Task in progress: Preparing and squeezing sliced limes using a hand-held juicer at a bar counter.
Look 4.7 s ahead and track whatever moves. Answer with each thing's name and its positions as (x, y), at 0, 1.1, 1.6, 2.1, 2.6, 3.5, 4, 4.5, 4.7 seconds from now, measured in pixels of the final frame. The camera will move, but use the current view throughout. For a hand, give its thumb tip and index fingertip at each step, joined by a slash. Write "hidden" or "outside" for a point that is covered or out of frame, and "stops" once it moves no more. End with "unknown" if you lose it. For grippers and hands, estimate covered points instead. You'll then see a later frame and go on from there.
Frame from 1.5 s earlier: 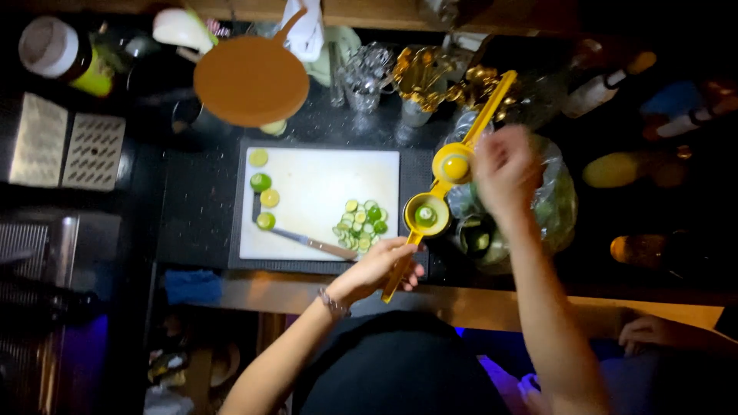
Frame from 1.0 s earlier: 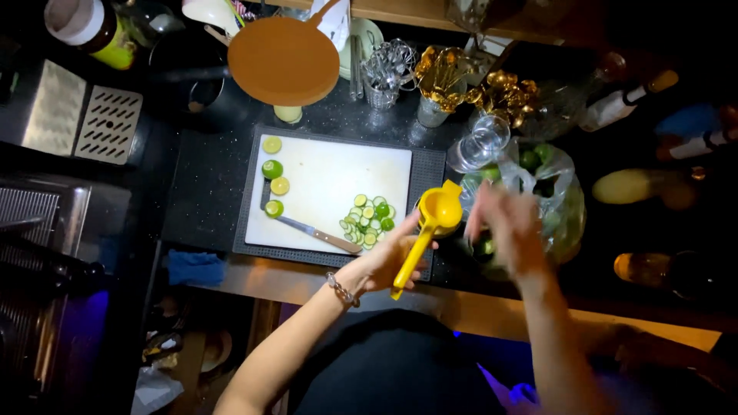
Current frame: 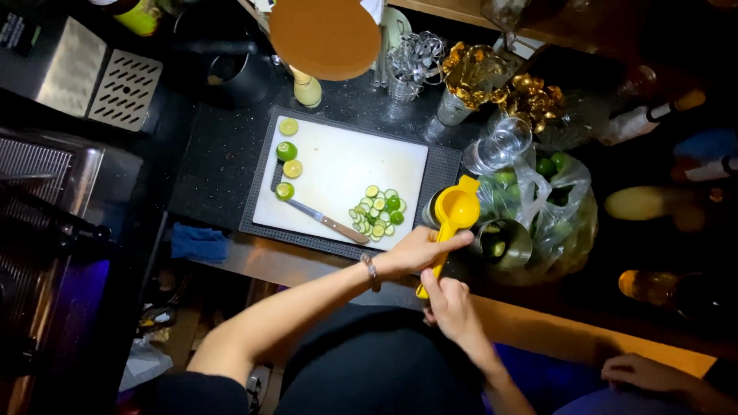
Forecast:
yellow hand-held citrus juicer: (452, 221) (529, 228) (522, 211) (516, 195) (499, 183) (504, 171) (500, 184) (501, 187) (503, 204)
lime half: (284, 191) (284, 191) (284, 191) (284, 191) (284, 191) (413, 197) (497, 200) (500, 201) (510, 196)
left hand: (464, 240)/(439, 265) (526, 260)/(509, 274) unknown
right hand: (427, 275)/(425, 301) (461, 231)/(474, 221) unknown

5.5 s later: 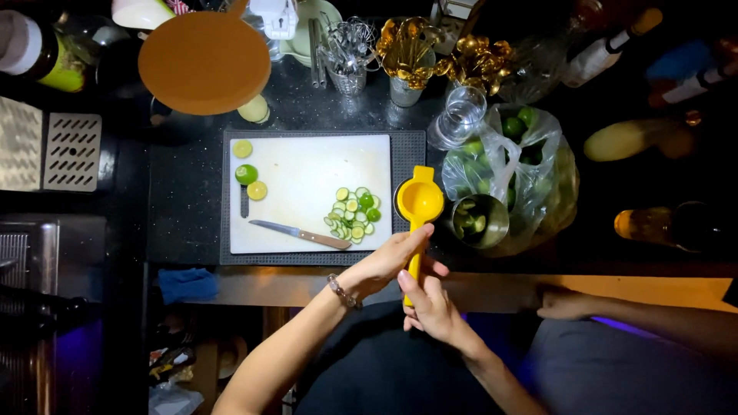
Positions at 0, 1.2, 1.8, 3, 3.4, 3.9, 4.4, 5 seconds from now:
yellow hand-held citrus juicer: (419, 214) (415, 192) (436, 194) (433, 196) (431, 199) (403, 190) (432, 203) (429, 201)
lime half: (257, 190) (257, 190) (274, 200) (430, 216) (423, 221) stops
left hand: (427, 227)/(430, 250) (415, 242)/(418, 260) (288, 196)/(256, 186) (425, 273)/(422, 270) (425, 270)/(434, 262) (421, 252)/(423, 258) (424, 258)/(412, 252) (430, 241)/(408, 213)
right hand: (405, 275)/(405, 294) (414, 222)/(431, 217) (434, 291)/(444, 278) (426, 211)/(431, 192) (460, 96)/(478, 79) (399, 195)/(416, 155) (420, 143)/(425, 130) (438, 149)/(433, 145)

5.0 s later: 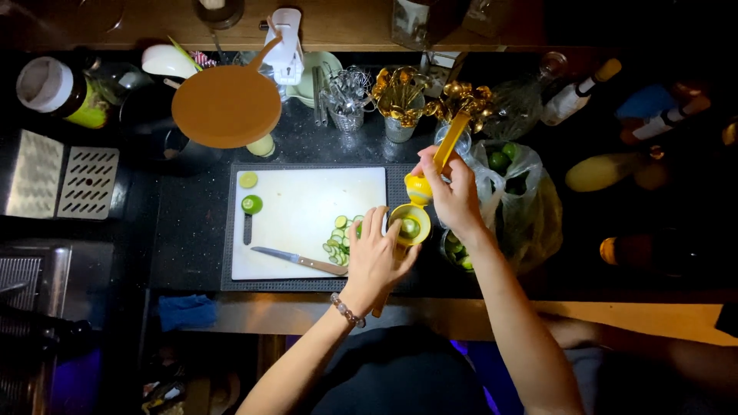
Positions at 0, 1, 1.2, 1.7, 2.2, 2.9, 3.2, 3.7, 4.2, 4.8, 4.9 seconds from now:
yellow hand-held citrus juicer: (416, 205) (411, 228) (410, 234) (405, 199) (399, 196) (418, 193) (418, 193) (410, 205) (420, 239) (431, 220) (426, 215)
lime half: (408, 227) hidden hidden (404, 225) (407, 210) (485, 255) hidden hidden hidden hidden hidden
lime half: (251, 204) (251, 204) (251, 204) (251, 204) (251, 204) (278, 182) (399, 217) (406, 230) (406, 231) hidden hidden
left hand: (417, 248)/(397, 220) (424, 251)/(422, 266) (415, 252)/(418, 269) (414, 254)/(419, 257) (408, 250)/(411, 264) (293, 183)/(282, 175) (410, 227)/(408, 216) (392, 240)/(388, 244) (390, 225)/(434, 251) (429, 220)/(432, 228) (431, 224)/(429, 230)
right hand: (426, 159)/(421, 156) (394, 294)/(397, 318) (394, 301)/(406, 322) (411, 196)/(413, 192) (408, 220)/(421, 209) (469, 267)/(475, 252) (455, 253)/(458, 240) (414, 128)/(436, 107) (426, 217)/(429, 218) (417, 268)/(391, 285) (400, 267)/(386, 284)

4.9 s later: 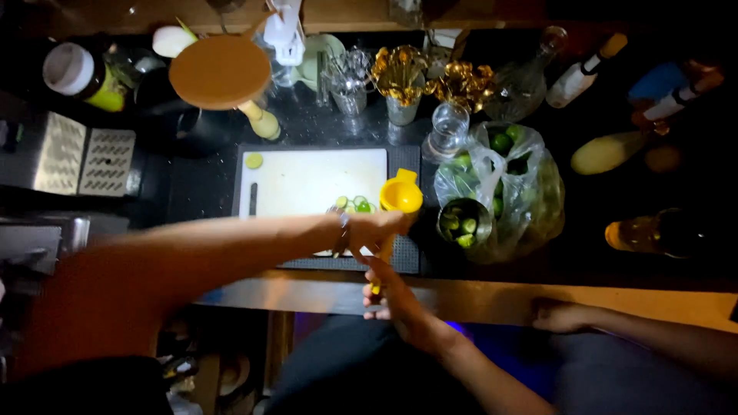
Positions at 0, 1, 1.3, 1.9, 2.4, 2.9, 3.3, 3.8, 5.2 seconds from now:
yellow hand-held citrus juicer: (399, 206) (399, 219) (398, 198) (398, 191) (413, 199) (420, 202) (417, 199) (419, 203) (423, 231)
lime half: (254, 160) (254, 160) (254, 160) (254, 160) (254, 160) (281, 163) (406, 204) (416, 216) hidden
left hand: (413, 222)/(414, 230) (401, 226)/(419, 248) (409, 239)/(417, 255) (411, 249)/(410, 264) (386, 231)/(382, 247) (297, 183)/(293, 169) (417, 242)/(410, 220) (417, 241)/(405, 230) (427, 259)/(419, 282)
right hand: (378, 262)/(366, 280) (394, 266)/(400, 291) (430, 175)/(404, 180) (404, 224)/(422, 217) (405, 288)/(423, 306) (412, 291)/(424, 309) (403, 286)/(420, 306) (400, 289)/(419, 311) (400, 292)/(402, 310)

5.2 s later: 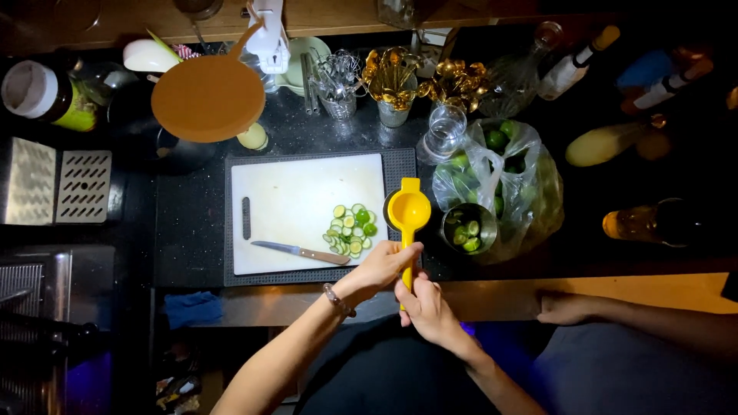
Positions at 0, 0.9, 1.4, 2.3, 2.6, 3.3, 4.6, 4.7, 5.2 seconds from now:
yellow hand-held citrus juicer: (408, 222) (397, 194) (386, 193) (391, 200) (390, 208) (334, 238) (270, 193) (273, 192) (275, 184)
knife with wooden handle: (300, 251) (300, 251) (300, 251) (300, 251) (300, 251) (300, 251) (317, 243) (320, 241) (387, 254)
left hand: (419, 245)/(415, 270) (409, 254)/(413, 262) (401, 258)/(404, 270) (395, 275)/(400, 264) (384, 266)/(390, 258) (332, 257)/(356, 252) (282, 228)/(272, 207) (285, 228)/(276, 206) (299, 229)/(298, 216)
right hand: (397, 283)/(402, 300) (396, 223)/(407, 210) (406, 220)/(417, 212) (396, 97)/(404, 83) (413, 95)/(411, 84) (356, 326)/(335, 287) (347, 268)/(339, 244) (350, 264)/(339, 242) (391, 282)/(394, 275)

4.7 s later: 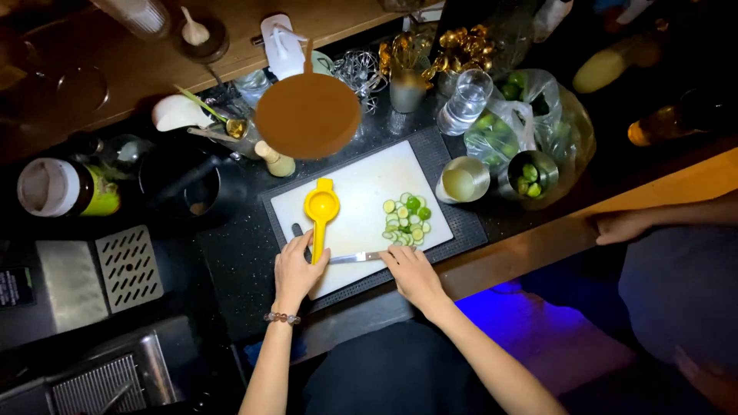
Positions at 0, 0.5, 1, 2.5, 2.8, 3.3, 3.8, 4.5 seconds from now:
knife with wooden handle: (369, 256) (437, 254) (429, 257) (422, 206) (423, 206) (444, 205) stops
bunch of thin green slices: (406, 219) (406, 219) (409, 227) (394, 223) (389, 227) (361, 217) (356, 223) (424, 250)
few thin green slices: hidden hidden hidden hidden hidden (393, 225) (409, 243) (431, 266)
left hand: (327, 252)/(313, 232) (343, 249)/(339, 237) (426, 247)/(415, 206) (408, 231)/(405, 216) (398, 225)/(395, 216) (374, 209)/(369, 210) (369, 214)/(364, 215) (438, 249)/(432, 246)
right hand: (400, 272)/(384, 253) (444, 282)/(444, 274) (430, 272)/(430, 268) (428, 240)/(434, 221) (438, 256)/(445, 238) (389, 237)/(398, 208) (395, 225)/(394, 221) (438, 269)/(433, 262)

